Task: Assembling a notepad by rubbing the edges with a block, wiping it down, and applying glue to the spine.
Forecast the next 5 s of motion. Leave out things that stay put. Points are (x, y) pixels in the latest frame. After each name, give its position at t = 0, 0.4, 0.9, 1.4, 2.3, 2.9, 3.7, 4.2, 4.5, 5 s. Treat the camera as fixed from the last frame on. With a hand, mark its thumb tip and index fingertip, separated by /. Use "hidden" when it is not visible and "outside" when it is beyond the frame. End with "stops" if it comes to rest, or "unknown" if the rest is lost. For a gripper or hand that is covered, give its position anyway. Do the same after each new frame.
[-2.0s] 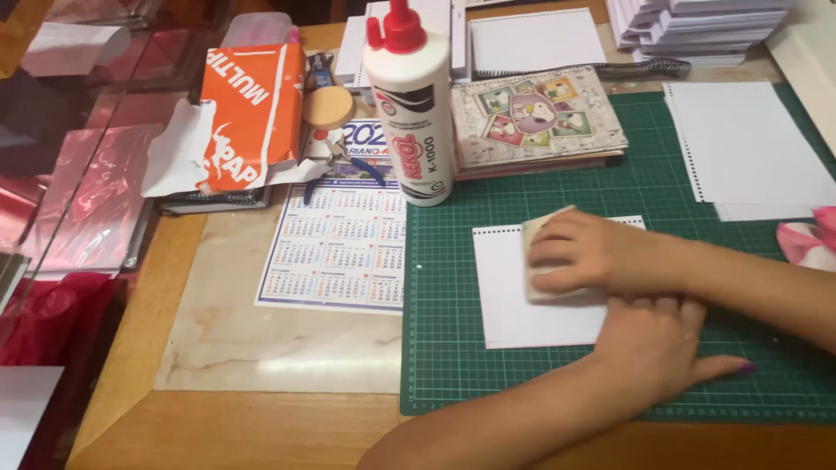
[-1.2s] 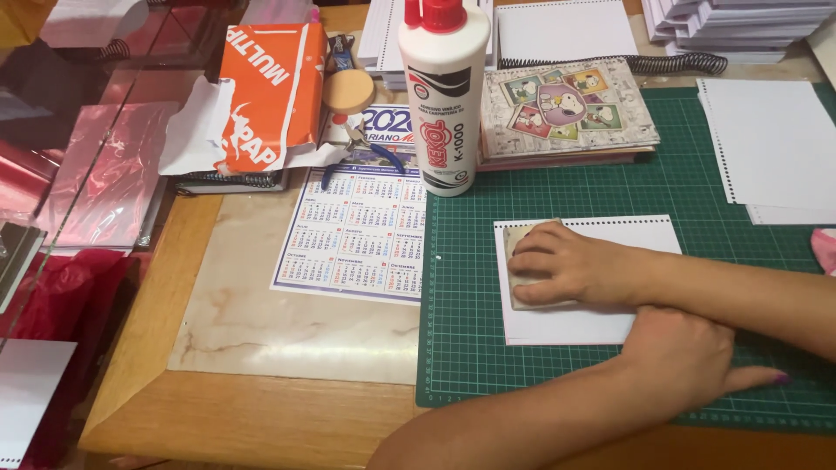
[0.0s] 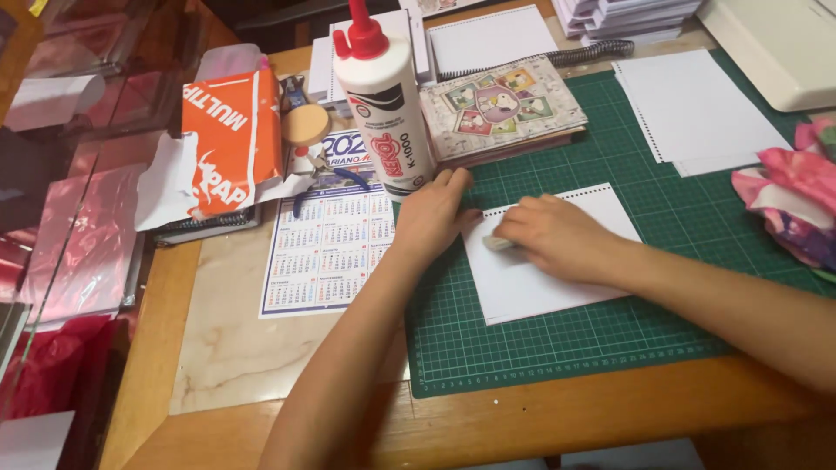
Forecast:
beige rectangular rubbing block: (503, 240) (492, 265) (496, 242) (509, 314) (512, 272) (540, 266) (623, 259) (661, 254) (680, 249) (674, 229)
left hand: (476, 217)/(467, 189) (477, 223)/(467, 190) (479, 221)/(465, 194) (478, 220)/(466, 197) (487, 272)/(491, 238) stops
right hand: (523, 249)/(502, 241) (506, 265)/(493, 267) (512, 244)/(496, 244) (511, 316)/(506, 311) (507, 303)/(498, 315) (537, 302)/(533, 312) (629, 283)/(607, 302) (672, 271)/(645, 296) (689, 269)/(665, 293) (683, 220)/(652, 238)

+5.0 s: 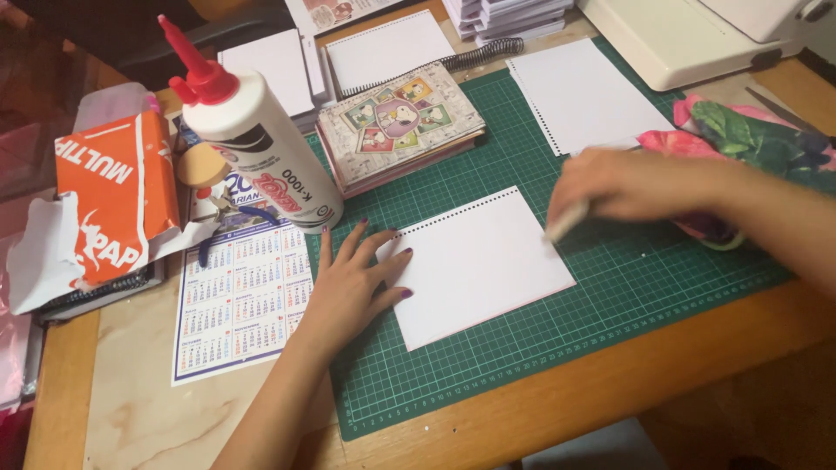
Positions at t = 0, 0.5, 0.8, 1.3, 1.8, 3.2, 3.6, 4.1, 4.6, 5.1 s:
beige rectangular rubbing block: (568, 219) (548, 157) (477, 218) (474, 210) (440, 223) (538, 171) (476, 203) (454, 237) (407, 254) (395, 175)
left hand: (407, 292)/(407, 254) (432, 287)/(437, 251) (436, 287)/(406, 232) (437, 292)/(407, 236) (439, 290)/(406, 236) (438, 291)/(406, 236) (473, 294)/(480, 260) (531, 311)/(517, 258) (525, 317)/(509, 257) (505, 285)/(509, 248)
right hand: (575, 209)/(550, 231) (538, 143)/(539, 119) (472, 235)/(449, 180) (481, 227)/(464, 218) (439, 235)/(417, 225) (534, 184)/(515, 163) (496, 191)/(477, 187) (449, 239)/(450, 240) (394, 257)/(401, 248) (418, 189)/(415, 174)

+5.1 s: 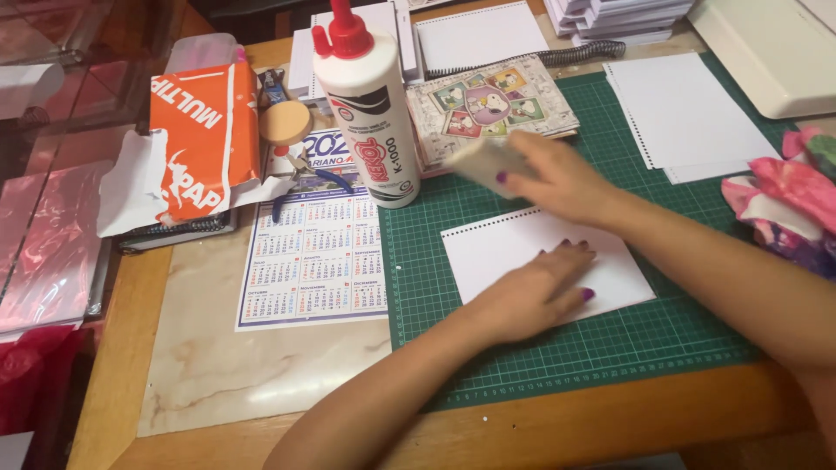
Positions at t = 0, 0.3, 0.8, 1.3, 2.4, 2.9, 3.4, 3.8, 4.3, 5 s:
beige rectangular rubbing block: (486, 164) (569, 177) (508, 237) (476, 255) (574, 239) (543, 293) (573, 266) (548, 274) (580, 276) (649, 264)
left hand: (593, 293)/(595, 257) (447, 243)/(452, 226) (469, 271)/(455, 230) (447, 252)/(458, 229) (491, 257)/(493, 221) (521, 253)/(525, 217) (525, 256)/(525, 218) stops
right hand: (508, 182)/(507, 167) (586, 192)/(578, 170) (532, 254)/(511, 238) (502, 262)/(475, 253) (594, 227)/(568, 229) (542, 289)/(526, 311) (564, 291)/(559, 315) (549, 294)/(526, 320) (578, 307)/(558, 321) (643, 282)/(625, 307)

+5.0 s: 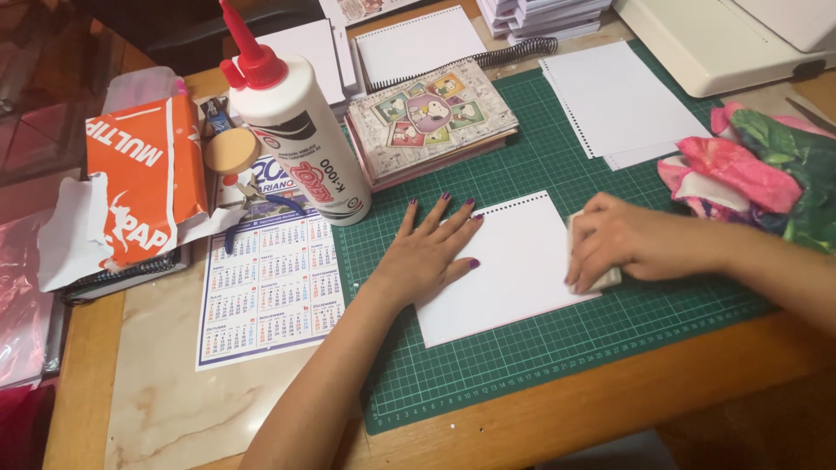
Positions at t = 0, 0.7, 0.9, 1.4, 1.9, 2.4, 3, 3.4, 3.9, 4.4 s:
beige rectangular rubbing block: (592, 253) (560, 177) (545, 197) (540, 154) (497, 166) (503, 164) (517, 160) (529, 163) stops
pink and green printed cloth: (758, 174) (758, 174) (758, 174) (758, 174) (758, 174) (758, 174) (758, 174) (758, 174) (829, 200) (819, 204)
left hand: (476, 261)/(482, 217) (494, 253)/(496, 216) (499, 254)/(500, 216) (426, 210)/(411, 235) (390, 229)/(405, 211) (402, 222)/(410, 220) (406, 220)/(418, 212) (437, 228)/(443, 229) (540, 225)/(539, 227) (679, 206)/(682, 181)
right hand: (592, 271)/(578, 297) (576, 179)/(560, 163) (564, 199)/(543, 182) (561, 158)/(543, 137) (518, 165)/(499, 151) (523, 170)/(510, 162) (534, 179)/(526, 170) (615, 202)/(609, 187) (674, 186)/(675, 174) (703, 151)/(695, 150)

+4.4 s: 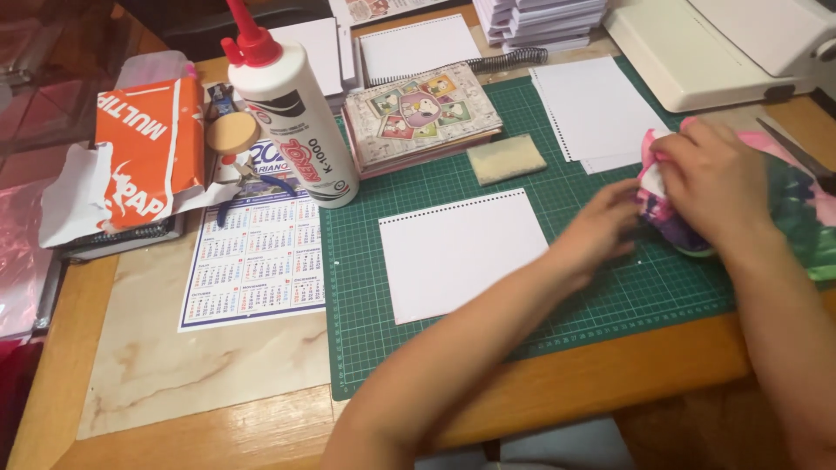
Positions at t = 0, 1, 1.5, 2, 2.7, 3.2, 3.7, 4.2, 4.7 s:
pink and green printed cloth: (742, 198) (693, 209) (746, 164) (740, 196) (702, 194) (783, 259) (746, 256) (693, 252) (684, 239)
left hand: (638, 205)/(645, 184) (610, 157)/(624, 156) (758, 212)/(746, 137) (717, 181)/(701, 131) (631, 137)/(645, 136) (712, 174)/(709, 195) (684, 256)/(699, 250) (486, 260)/(508, 229) (501, 255)/(510, 214)
right hand: (666, 158)/(659, 156) (652, 153)/(635, 143) unknown

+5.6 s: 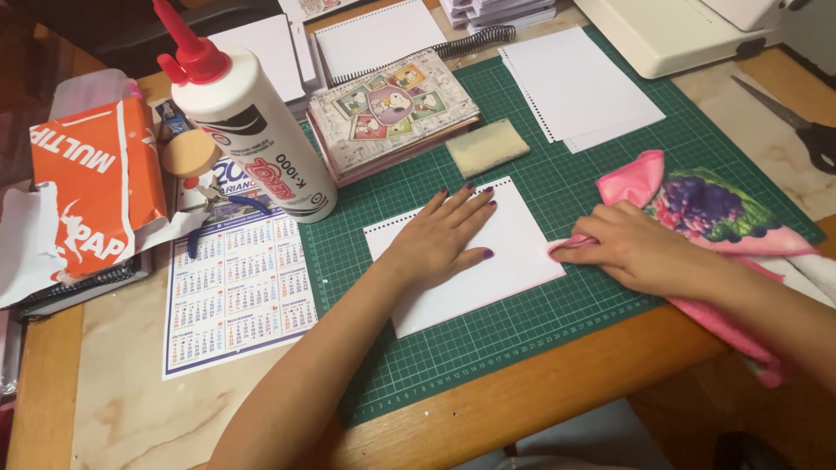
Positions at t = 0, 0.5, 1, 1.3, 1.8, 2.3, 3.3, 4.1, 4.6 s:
pink and green printed cloth: (716, 242) (698, 244) (713, 240) (714, 254) (701, 266) (696, 271) (676, 273) (647, 286) (654, 287)
right hand: (594, 255)/(553, 253) (566, 273)/(530, 278) (599, 268)/(557, 274) (620, 249)/(593, 254) (552, 297)/(512, 285) (563, 293)/(524, 285) (533, 302)/(506, 302) (525, 284)/(493, 283) (509, 314)/(489, 302)

